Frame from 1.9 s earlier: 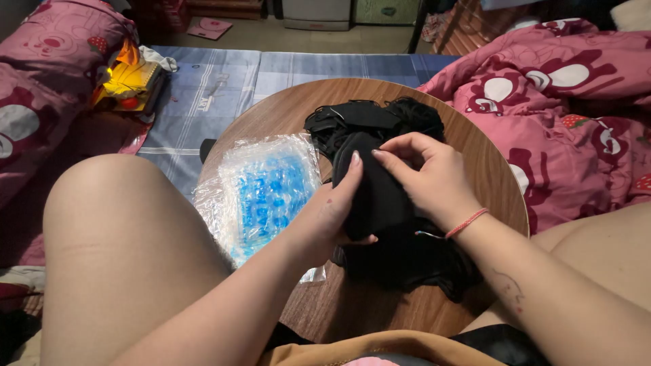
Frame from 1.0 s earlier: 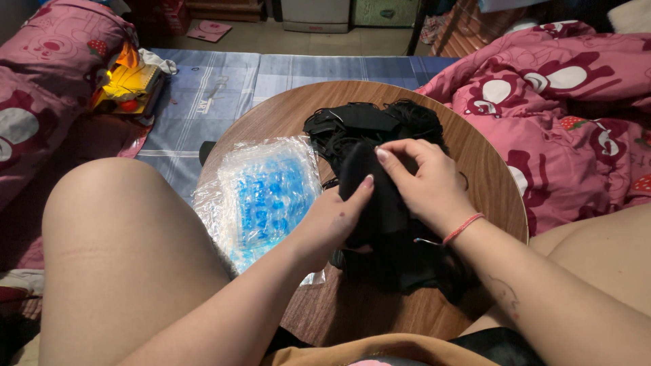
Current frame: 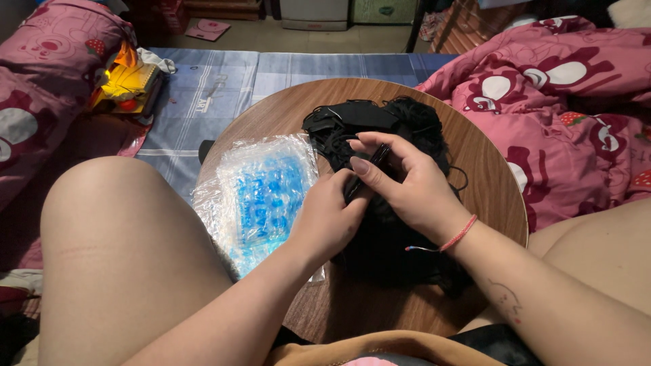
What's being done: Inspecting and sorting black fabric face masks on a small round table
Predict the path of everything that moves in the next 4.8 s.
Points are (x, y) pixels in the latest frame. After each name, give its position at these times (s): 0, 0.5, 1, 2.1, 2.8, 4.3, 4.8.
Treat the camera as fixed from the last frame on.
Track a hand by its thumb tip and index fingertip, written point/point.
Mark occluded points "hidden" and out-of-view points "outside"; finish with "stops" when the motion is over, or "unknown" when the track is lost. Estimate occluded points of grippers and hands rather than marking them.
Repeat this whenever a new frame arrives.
stack of black face masks: (367, 176) (367, 175) (367, 175) (352, 171) (353, 170) (345, 182) (370, 190)
black fabric face mask: hidden hidden hidden (415, 184) (417, 181) (410, 156) (378, 190)
left hand: (365, 194)/(361, 182) (364, 194)/(361, 184) (364, 193)/(361, 184) (356, 168)/(355, 184) (358, 167)/(353, 192) (336, 145)/(347, 183) (370, 155)/(372, 187)
right hand: (350, 161)/(357, 135) (349, 163)/(357, 135) (352, 163)/(358, 135) (413, 193)/(436, 167) (410, 194)/(425, 148) (436, 122)/(436, 116) (378, 154)/(373, 139)

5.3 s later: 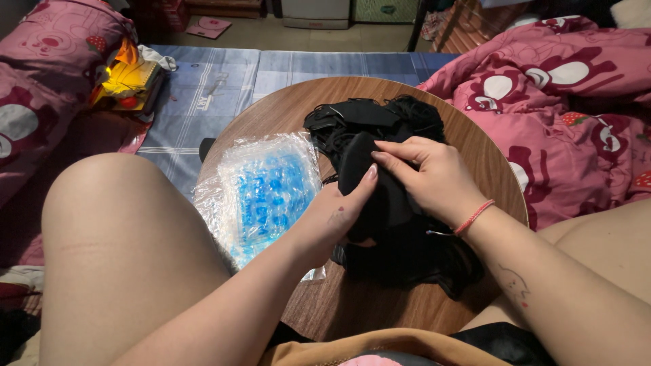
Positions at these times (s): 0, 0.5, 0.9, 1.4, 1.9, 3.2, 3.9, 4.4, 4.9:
stack of black face masks: (374, 191) (362, 186) (359, 174) (345, 164) (348, 170) (366, 183) (371, 187) (360, 184) (360, 174)
black fabric face mask: hidden hidden hidden (416, 186) (416, 184) (376, 183) (377, 187) hidden hidden
left hand: (385, 167)/(381, 199) (380, 195)/(371, 211) (370, 166)/(366, 203) (329, 142)/(345, 186) (334, 142)/(347, 185) (366, 138)/(368, 179) (379, 160)/(377, 191) (375, 200)/(368, 207) (354, 151)/(361, 190)
right hand: (382, 156)/(375, 141) (360, 167)/(345, 154) (374, 172)/(369, 133) (406, 178)/(422, 152) (414, 189)/(435, 157) (381, 154)/(376, 138) (380, 156)/(373, 140) (357, 168)/(343, 151) (377, 190)/(371, 142)

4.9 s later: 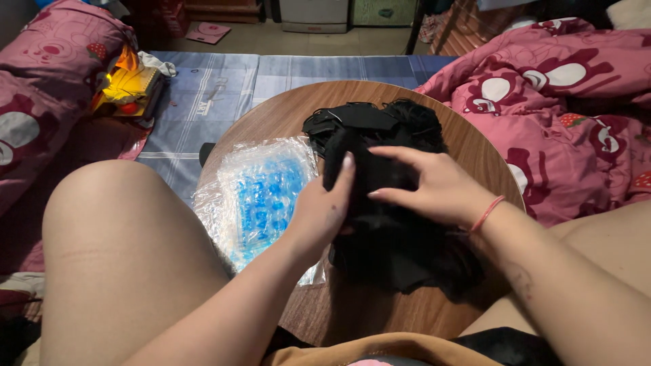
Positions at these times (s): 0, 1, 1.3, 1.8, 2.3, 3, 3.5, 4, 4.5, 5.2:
stack of black face masks: (358, 177) (350, 179) (349, 178) (347, 185) (372, 191) (360, 175) (361, 168) stops
black fabric face mask: hidden (414, 187) (416, 186) (404, 154) (379, 191) hidden hidden hidden hidden hidden
left hand: (351, 155)/(360, 193) (341, 149)/(353, 192) (341, 148)/(355, 193) (338, 148)/(350, 187) (374, 153)/(374, 189) (366, 182)/(361, 188) (358, 194)/(355, 182) stops
right hand: (375, 193)/(369, 145) (414, 196)/(434, 159) (415, 180)/(427, 167) (425, 125)/(427, 120) (380, 160)/(372, 144) (365, 155)/(371, 130) (345, 161)/(356, 133) stops

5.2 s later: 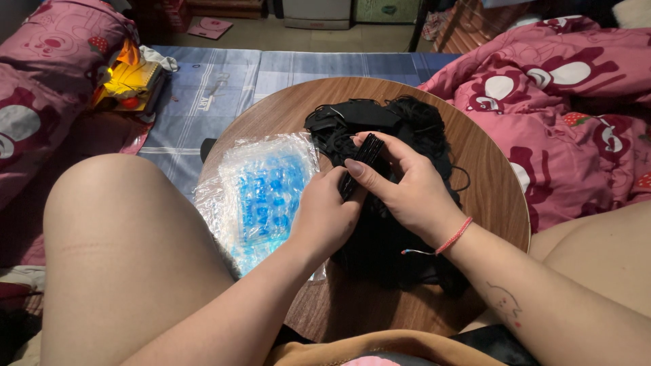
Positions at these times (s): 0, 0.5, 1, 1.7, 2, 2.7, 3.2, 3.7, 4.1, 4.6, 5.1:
stack of black face masks: (363, 167) (363, 167) (378, 184) (391, 175) (392, 176) (374, 171) (386, 162) (369, 187) (367, 198) (386, 183) (386, 177)
clear plastic bag with blue print: (272, 193) (272, 193) (272, 193) (276, 186) (272, 187) (329, 120) (323, 119) (365, 136) (368, 141) (349, 130) (363, 137)
left hand: (361, 188)/(356, 182) (358, 192)/(355, 182) (390, 189)/(382, 205) (258, 167)/(226, 182) (234, 183)/(210, 185) (329, 133)/(334, 133) (256, 115)/(273, 110) (341, 155)/(351, 167) (342, 157)/(355, 163) (358, 168)/(376, 143) (386, 189)/(401, 164)
right hand: (344, 162)/(355, 132) (344, 160)/(356, 131) (381, 164)/(375, 162) (399, 149)/(399, 145) (399, 150)/(399, 145) (393, 141)/(383, 143) (395, 138)/(392, 134) (379, 170)/(362, 148) (370, 187)/(351, 170) (386, 155)/(380, 162) (382, 153)/(380, 146)

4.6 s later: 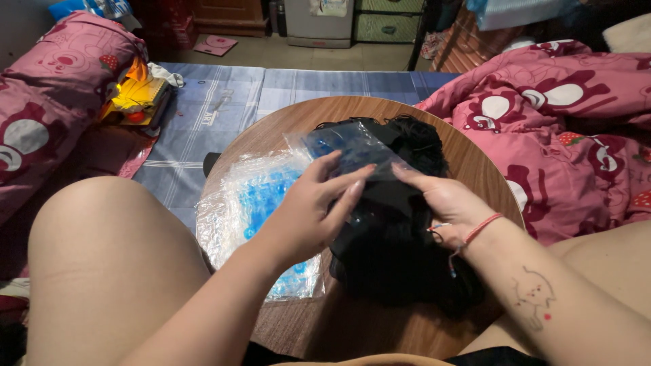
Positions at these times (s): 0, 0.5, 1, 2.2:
stack of black face masks: (384, 201) (385, 195) (371, 191) (325, 152)
clear plastic bag with blue print: (348, 153) (362, 160) (370, 183) (331, 148)
left hand: (357, 188)/(375, 163) (384, 209)/(399, 185) (436, 252)/(456, 220) (300, 142)/(313, 155)
right hand: (385, 174)/(379, 180) (380, 173)/(379, 166) (396, 167)/(385, 180) (424, 137)/(406, 152)

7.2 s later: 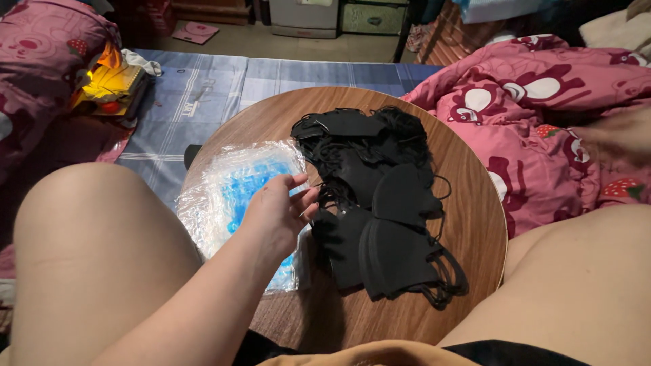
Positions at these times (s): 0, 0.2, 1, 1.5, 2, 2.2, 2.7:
black fabric face mask: (405, 195) (405, 195) (398, 193) (398, 196) (388, 185) (369, 202) (336, 175)
left hand: (289, 182)/(304, 179) (297, 186)/(307, 182) (306, 185)/(320, 185) (308, 185)/(322, 186) (348, 162)/(358, 186) (375, 178)/(376, 203) (319, 155)/(332, 180)
right hand: (547, 123)/(556, 140) (450, 155)/(456, 146) (404, 201)/(407, 160) (404, 205)/(418, 178) (404, 163)/(402, 156) (379, 180)/(374, 173) (397, 219)/(393, 209)

